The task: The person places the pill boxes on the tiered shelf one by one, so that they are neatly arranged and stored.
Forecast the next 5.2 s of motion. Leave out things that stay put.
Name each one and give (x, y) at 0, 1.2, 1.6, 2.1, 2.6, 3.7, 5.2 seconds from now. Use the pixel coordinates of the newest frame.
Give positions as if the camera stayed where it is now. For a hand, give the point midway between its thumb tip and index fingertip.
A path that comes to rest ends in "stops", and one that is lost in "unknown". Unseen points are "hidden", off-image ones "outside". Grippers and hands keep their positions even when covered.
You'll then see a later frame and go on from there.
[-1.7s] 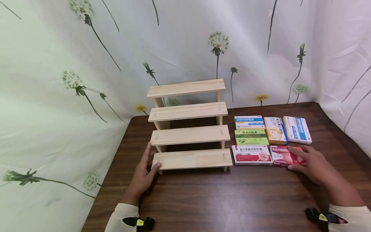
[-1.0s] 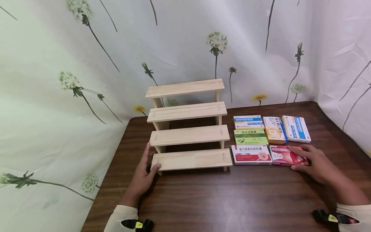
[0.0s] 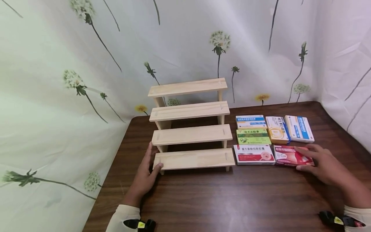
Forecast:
red pill box: (293, 156) (295, 140) (282, 124) (270, 112) (258, 101) (215, 80) (171, 84)
right hand: (289, 158) (291, 142) (277, 128) (265, 115) (253, 102) (209, 80) (167, 84)

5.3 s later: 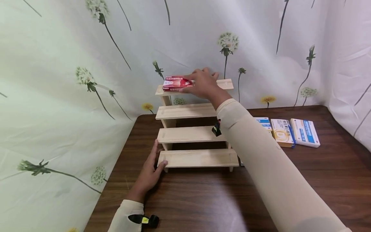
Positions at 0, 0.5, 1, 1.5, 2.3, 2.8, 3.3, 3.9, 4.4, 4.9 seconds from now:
right hand: (174, 83) (169, 84) (169, 86) (174, 81) (198, 91) (217, 107) (240, 120) (257, 129) (263, 133) (262, 145)

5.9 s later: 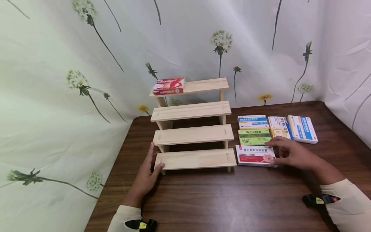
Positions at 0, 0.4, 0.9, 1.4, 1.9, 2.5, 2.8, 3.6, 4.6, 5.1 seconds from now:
white and red pill box: (256, 156) (256, 156) (257, 156) (257, 157) (258, 157) (259, 156) (261, 153) (264, 133) (261, 99) (255, 79)
right hand: (260, 153) (259, 159) (260, 162) (259, 163) (260, 162) (262, 160) (264, 157) (267, 136) (263, 104) (257, 85)

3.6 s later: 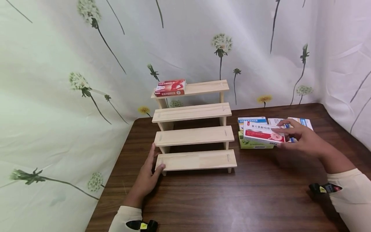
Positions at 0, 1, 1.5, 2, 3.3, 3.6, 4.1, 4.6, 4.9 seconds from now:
white and red pill box: (264, 133) (261, 100) (255, 81) (237, 76) (206, 81) stops
right hand: (267, 137) (263, 105) (257, 86) (241, 79) (209, 80) (209, 81) (209, 83) stops

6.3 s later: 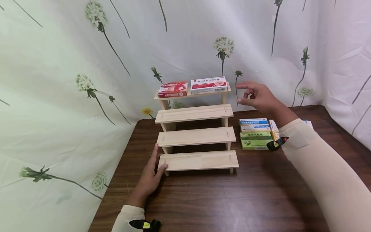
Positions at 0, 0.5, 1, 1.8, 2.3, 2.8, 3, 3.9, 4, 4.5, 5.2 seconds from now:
white and blue pill box: (308, 124) (308, 124) (308, 124) (308, 124) (308, 124) (300, 131) (301, 131) (301, 129) (302, 129) (303, 128) (308, 125)
right hand: (229, 94) (242, 106) (264, 116) (289, 125) (291, 132) (293, 134) (293, 135) (296, 135) (296, 135) (296, 135) (303, 129)

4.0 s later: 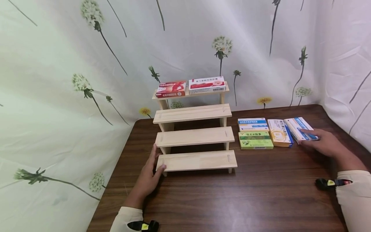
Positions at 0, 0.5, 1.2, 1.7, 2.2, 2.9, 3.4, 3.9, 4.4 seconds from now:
white and blue pill box: (301, 130) (302, 130) (307, 126) (306, 121) (301, 117) (284, 111) (275, 109) (254, 115) (239, 114)
right hand: (294, 135) (294, 134) (301, 129) (299, 124) (292, 122) (276, 117) (265, 116) (252, 118) (239, 120)

